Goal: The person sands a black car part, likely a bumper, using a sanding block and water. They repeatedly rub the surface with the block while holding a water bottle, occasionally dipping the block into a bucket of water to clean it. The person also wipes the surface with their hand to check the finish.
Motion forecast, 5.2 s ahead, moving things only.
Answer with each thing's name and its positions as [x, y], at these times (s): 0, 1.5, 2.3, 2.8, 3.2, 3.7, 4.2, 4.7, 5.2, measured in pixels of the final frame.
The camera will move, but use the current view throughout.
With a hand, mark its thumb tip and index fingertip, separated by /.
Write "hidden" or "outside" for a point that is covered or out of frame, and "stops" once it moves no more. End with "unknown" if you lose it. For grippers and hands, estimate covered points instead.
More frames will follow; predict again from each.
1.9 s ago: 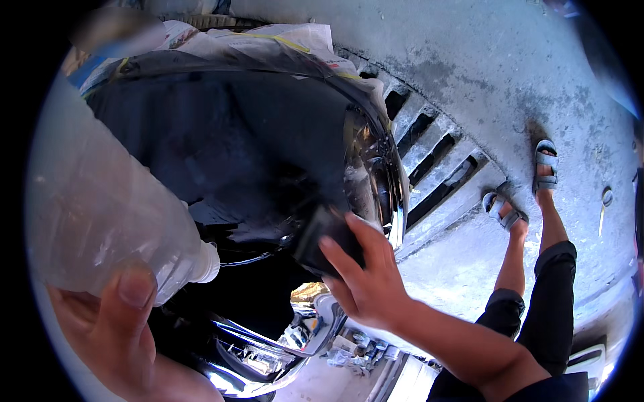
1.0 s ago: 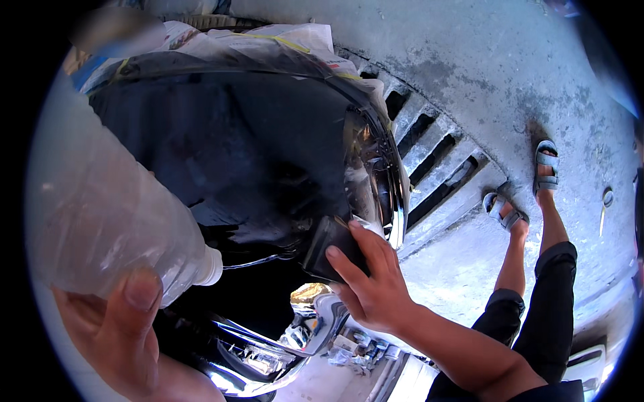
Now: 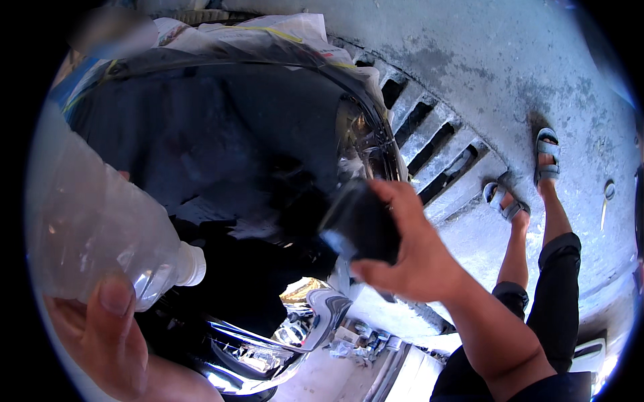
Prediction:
translucent plastic water bottle: [99, 221] [81, 218] [83, 217] [87, 209] [71, 216] [67, 204] [61, 221] [72, 202] [64, 211]
black sanding block: [360, 225] [235, 272] [317, 218] [294, 213] [278, 214] [242, 177] [246, 206] [287, 214] [243, 177]
left hand: [114, 281]/[62, 183] [85, 268]/[57, 182] [98, 253]/[65, 172] [97, 255]/[67, 172] [87, 268]/[46, 180] [89, 250]/[48, 183] [75, 269]/[46, 205] [94, 255]/[58, 187] [81, 258]/[48, 189]
right hand: [356, 270]/[369, 185] [258, 315]/[236, 229] [324, 258]/[298, 213] [304, 256]/[275, 209] [287, 258]/[252, 210] [253, 220]/[215, 171] [261, 251]/[223, 206] [295, 254]/[265, 211] [252, 214]/[223, 162]

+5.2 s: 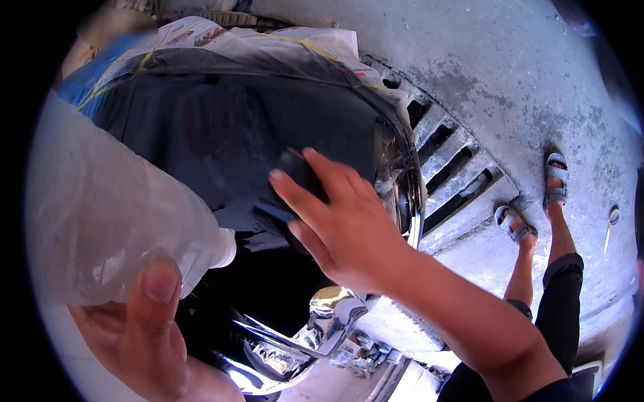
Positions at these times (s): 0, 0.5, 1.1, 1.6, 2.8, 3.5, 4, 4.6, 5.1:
translucent plastic water bottle: [117, 213] [124, 210] [123, 219] [135, 216] [151, 222] [157, 217] [142, 220] [118, 222] [123, 212]
black sanding block: [294, 193] [308, 203] [318, 201] [326, 189] [352, 220] [347, 196] [330, 207] [330, 239] [289, 208]
left hand: [149, 267]/[89, 184] [159, 269]/[103, 174] [159, 281]/[100, 177] [173, 264]/[106, 185] [181, 269]/[93, 148] [193, 276]/[103, 152] [173, 279]/[103, 183] [148, 280]/[82, 208] [160, 269]/[89, 196]
right hand: [298, 227]/[277, 178] [309, 237]/[289, 190] [320, 239]/[303, 190] [323, 220]/[312, 173] [348, 251]/[343, 206] [343, 232]/[339, 185] [332, 244]/[314, 197] [335, 277]/[312, 238] [300, 249]/[267, 208]

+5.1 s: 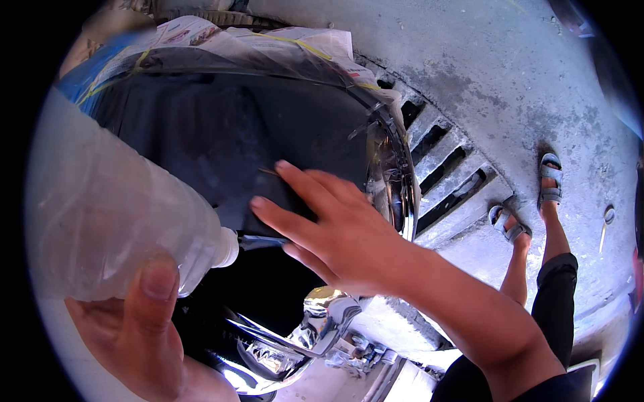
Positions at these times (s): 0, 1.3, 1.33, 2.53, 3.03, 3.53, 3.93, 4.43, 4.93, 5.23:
translucent plastic water bottle: [119, 208] [131, 207] [130, 206] [136, 205] [139, 201] [138, 209] [133, 215] [127, 219] [114, 223] [107, 226]
black sanding block: [282, 206] [322, 231] [334, 241] [346, 245] [337, 211] [329, 189] [328, 194] [324, 224] [342, 251] [292, 211]
left hand: [155, 264]/[86, 193] [158, 255]/[91, 202] [158, 254]/[90, 201] [171, 261]/[90, 189] [178, 259]/[101, 177] [172, 264]/[101, 191] [164, 271]/[93, 178] [170, 270]/[95, 182] unknown
right hand: [293, 247]/[260, 206] [326, 269]/[304, 230] [328, 270]/[307, 231] [337, 271]/[322, 232] [335, 251]/[321, 206] [330, 233]/[318, 186] [333, 241]/[321, 198] [328, 255]/[307, 215] [334, 277]/[312, 246] [306, 251]/[280, 211]

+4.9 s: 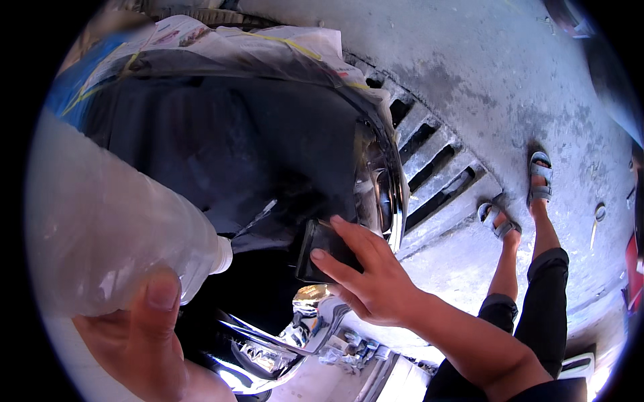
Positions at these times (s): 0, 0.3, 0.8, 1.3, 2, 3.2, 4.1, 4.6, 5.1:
translucent plastic water bottle: [106, 235] [98, 237] [87, 241] [355, 191] [554, 180] [526, 178] [521, 181] stops
black sanding block: [330, 252] [281, 213] [410, 287] [527, 350] [560, 233] [538, 212] stops
right hand: [323, 278]/[301, 248] [295, 253]/[268, 214] [408, 298]/[420, 238] [543, 393]/[485, 280] [574, 236]/[543, 192] [547, 202]/[532, 186] [541, 204]/[527, 188] stops

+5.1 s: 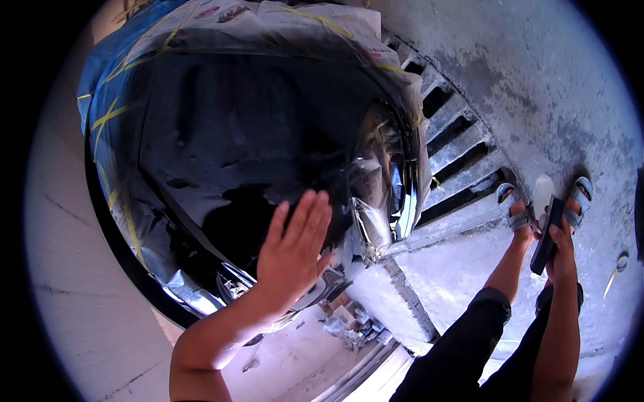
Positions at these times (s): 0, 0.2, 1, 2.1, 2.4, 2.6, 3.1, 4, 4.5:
translucent plastic water bottle: [542, 199] [542, 197] [541, 198] [539, 204] [539, 218] [514, 226] [379, 162] [118, 194] [117, 187]
black sanding block: [547, 236] [547, 236] [545, 235] [544, 242] [537, 256] [513, 278] [397, 376] [296, 167] [301, 192]
left hand: [333, 256]/[323, 209] [317, 204]/[289, 157] [346, 241]/[328, 188] [362, 252]/[351, 207] [391, 280]/[387, 249] [439, 259]/[440, 246] [345, 178]/[408, 164] [133, 221]/[112, 167] [126, 223]/[105, 174]
right hand: [556, 227]/[548, 208] [554, 228]/[547, 209] [552, 226]/[546, 208] [552, 234]/[545, 214] [544, 248]/[540, 225] [516, 282]/[521, 237] outside/[417, 289] [300, 200]/[302, 155] [290, 220]/[292, 178]

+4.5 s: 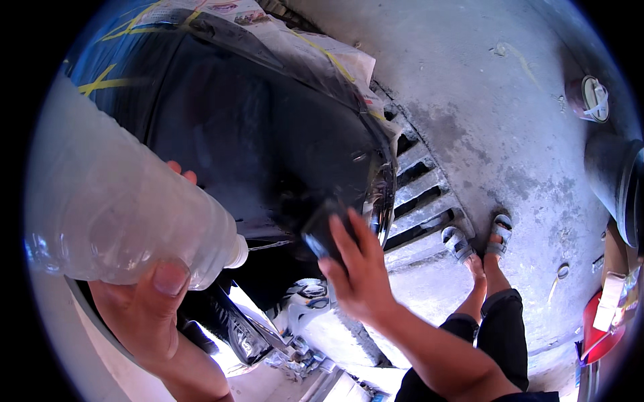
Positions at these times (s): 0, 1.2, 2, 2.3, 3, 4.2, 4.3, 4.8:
translucent plastic water bottle: [126, 204] [111, 215] [119, 219] [121, 217] [115, 227] [137, 229] [135, 229] [134, 220]
black sanding block: [329, 234] [319, 245] [317, 245] [316, 239] [303, 210] [308, 222] [333, 246] [311, 225]
left hand: [166, 277]/[93, 173] [169, 273]/[88, 172] [171, 277]/[90, 174] [178, 274]/[101, 170] [173, 284]/[88, 175] [175, 276]/[115, 172] [169, 282]/[108, 174] [167, 274]/[101, 165]
right hand: [314, 261]/[321, 219] [309, 266]/[311, 222] [308, 269]/[307, 226] [312, 263]/[310, 220] [301, 243]/[298, 197] [314, 254]/[303, 212] [324, 271]/[316, 234] [312, 260]/[304, 221]

